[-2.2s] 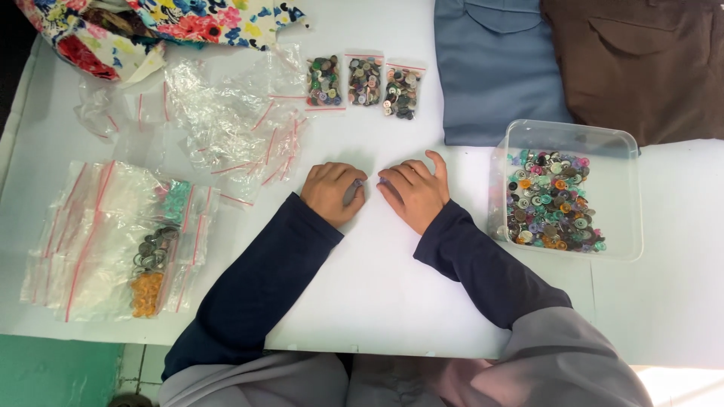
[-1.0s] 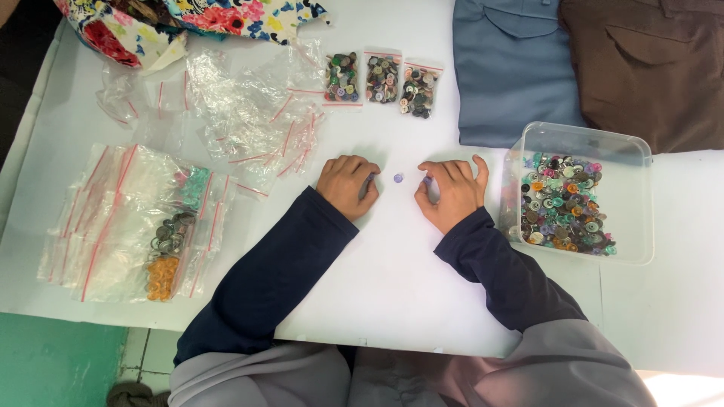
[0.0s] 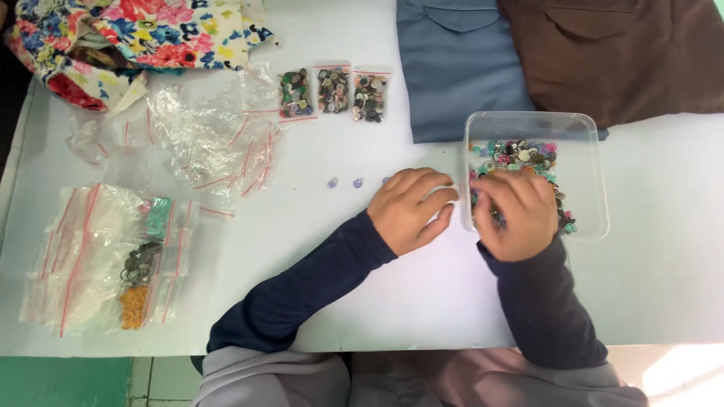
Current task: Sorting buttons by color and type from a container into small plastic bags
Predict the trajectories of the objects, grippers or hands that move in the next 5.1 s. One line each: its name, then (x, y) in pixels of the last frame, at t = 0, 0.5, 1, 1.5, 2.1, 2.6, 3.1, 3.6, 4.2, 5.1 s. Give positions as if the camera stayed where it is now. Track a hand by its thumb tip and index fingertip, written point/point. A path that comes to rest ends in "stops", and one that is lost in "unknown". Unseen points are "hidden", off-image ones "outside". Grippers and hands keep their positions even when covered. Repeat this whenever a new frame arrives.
translucent purple button: hidden hidden hidden hidden (438, 197) (386, 204) hidden hidden hidden (387, 192)
translucent purple button: hidden hidden hidden hidden hidden hidden (397, 203) (411, 189) stops
left hand: (450, 205)/(454, 196) (486, 174)/(480, 183) (487, 191)/(484, 184) (505, 169)/(502, 166) (439, 196)/(438, 186) (385, 209)/(382, 204) (380, 204)/(381, 202) (380, 204)/(385, 196) (381, 208)/(384, 200) (477, 204)/(477, 197)
right hand: (479, 194)/(473, 182) (502, 194)/(498, 188) (503, 208)/(502, 194) (511, 197)/(515, 183) (519, 199)/(515, 192) (396, 218)/(396, 212) (387, 227)/(386, 212) (394, 229)/(399, 196) (394, 233)/(402, 202) (534, 184)/(516, 171)

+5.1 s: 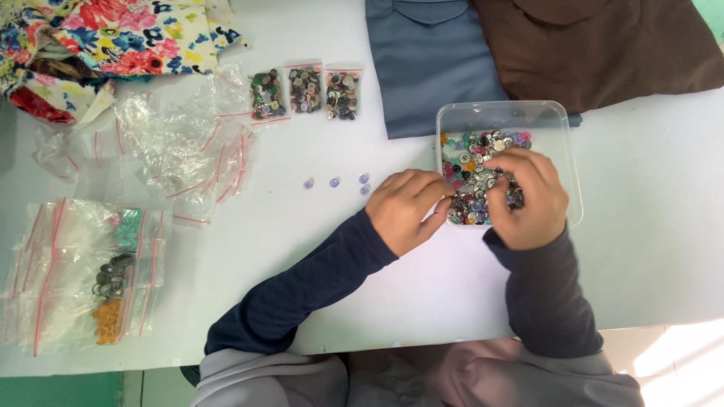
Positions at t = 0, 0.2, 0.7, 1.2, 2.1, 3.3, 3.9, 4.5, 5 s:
translucent purple button: hidden hidden hidden hidden (375, 179) (310, 197) stops
left hand: (448, 199)/(449, 192) (477, 210)/(481, 193) (473, 202)/(463, 204) (475, 189)/(469, 189) (376, 181)/(381, 169) (306, 211)/(299, 184) (307, 202)/(313, 188) (304, 209)/(301, 192) (450, 204)/(456, 190)
right hand: (505, 175)/(486, 163) (484, 208)/(489, 189) (500, 203)/(498, 182) (502, 204)/(494, 188) (479, 172)/(485, 162) (322, 200)/(309, 186) (331, 197)/(321, 187) (333, 209)/(326, 194) (468, 186)/(469, 167)

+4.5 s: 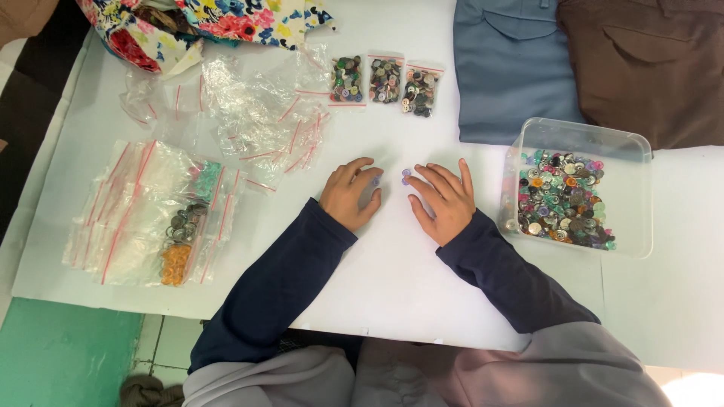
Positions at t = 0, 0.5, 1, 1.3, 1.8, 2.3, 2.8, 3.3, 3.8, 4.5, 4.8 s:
translucent purple button: hidden hidden hidden hidden hidden hidden hidden (345, 169) (335, 179) stops
translucent purple button: hidden hidden hidden hidden hidden hidden (620, 167) (471, 171) (344, 175) stops
left hand: (377, 189)/(379, 171) (535, 207)/(545, 194) (524, 200)/(525, 207) (538, 164)/(544, 156) (539, 207)/(534, 196) (537, 205)/(522, 207) (554, 187)/(570, 190) (351, 175)/(348, 164) (340, 186)/(340, 172) (325, 172)/(323, 158) (326, 171)/(315, 151)
right hand: (409, 193)/(407, 177) (547, 195)/(551, 177) (550, 203)/(551, 199) (584, 182)/(586, 186) (579, 186)/(577, 192) (578, 188)/(578, 189) (616, 176)/(610, 163) (384, 228)/(382, 224) (349, 176)/(350, 171) (344, 182)/(342, 165) (344, 183)/(341, 165)

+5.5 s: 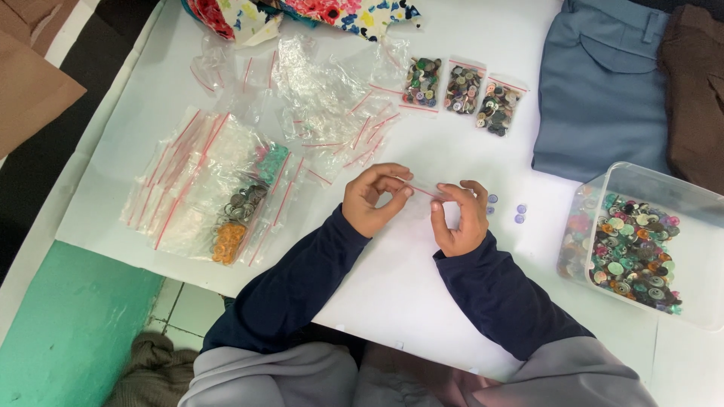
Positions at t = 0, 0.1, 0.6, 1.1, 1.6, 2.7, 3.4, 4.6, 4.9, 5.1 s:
small clear zip bag with red strip: (416, 207) (417, 208) (414, 212) (402, 227) (407, 213) (397, 230) (399, 217) (400, 221) (390, 199) (379, 187)
translucent purple button: (421, 188) (421, 188) (421, 188) (421, 188) (421, 188) (421, 188) (421, 188) (430, 201) hidden hidden
left hand: (410, 191)/(406, 168) (410, 195)/(405, 165) (413, 204)/(401, 203) (421, 222)/(426, 198) (412, 191)/(427, 200) (422, 196)/(429, 217) (418, 201)/(431, 197) (414, 203)/(436, 203) (390, 170)/(424, 177) (370, 151)/(408, 158)
right hand: (434, 201)/(439, 187) (434, 200)/(440, 187) (428, 199)/(432, 186) (433, 197)/(432, 195) (434, 200)/(427, 190) (425, 211)/(424, 217) (436, 223)/(436, 203) (432, 206)/(429, 195) (450, 183)/(442, 174) (438, 195)/(430, 190)

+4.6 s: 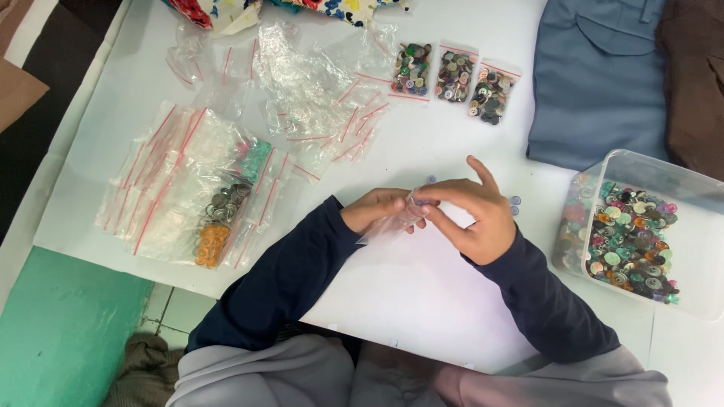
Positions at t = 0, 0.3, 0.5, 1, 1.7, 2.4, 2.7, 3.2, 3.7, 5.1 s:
small clear zip bag with red strip: (390, 220) (380, 197) (369, 184) (397, 213) (377, 191) (429, 203) (418, 192) (429, 210) (425, 205) (419, 185)
translucent purple button: (487, 191) (487, 191) (487, 191) (487, 191) (487, 191) (487, 191) (481, 188) (470, 183) hidden hidden
left hand: (404, 201)/(429, 200) (379, 167)/(415, 172) (358, 147)/(398, 153) (400, 202)/(427, 198) (371, 153)/(411, 166) (429, 171)/(467, 187) (418, 154)/(454, 167) (436, 194)/(461, 197) (429, 184)/(459, 189) (403, 157)/(435, 142)
right hand: (422, 206)/(419, 195) (442, 180)/(433, 171) (430, 191)/(422, 186) (438, 196)/(431, 187) (458, 192)/(456, 187) (493, 173)/(483, 163) (476, 207)/(474, 187) (462, 190)/(466, 176) (508, 207)/(510, 199) (421, 195)/(422, 186)

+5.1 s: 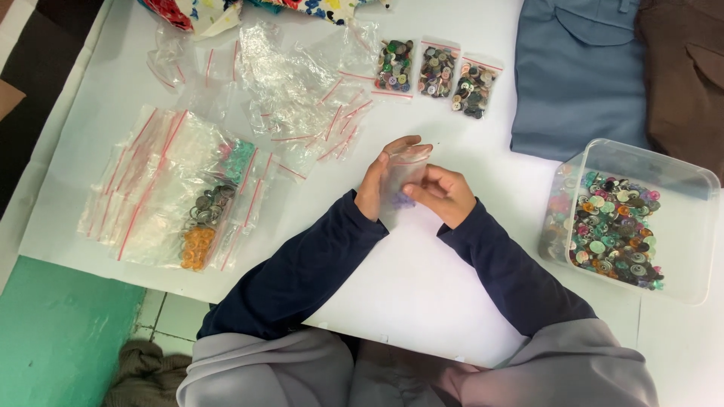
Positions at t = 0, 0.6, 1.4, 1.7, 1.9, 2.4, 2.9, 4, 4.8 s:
small clear zip bag with red strip: (403, 180) (425, 154) (443, 156) (440, 154) (438, 155) (444, 156) (441, 148) (439, 156) (434, 159)
left hand: (384, 151)/(417, 136) (425, 184)/(426, 168) (426, 191)/(424, 178) (424, 185)/(420, 179) (426, 185)/(422, 176) (426, 188)/(424, 176) (424, 178)/(420, 176) (425, 182)/(422, 170) (422, 169)/(424, 168)
right hand: (406, 189)/(407, 180) (423, 181)/(425, 168) (441, 174)/(440, 163) (436, 182)/(435, 166) (435, 181)/(435, 166) (435, 179)/(438, 166) (432, 177)/(439, 161) (443, 168)/(439, 162) (442, 171)/(443, 159)

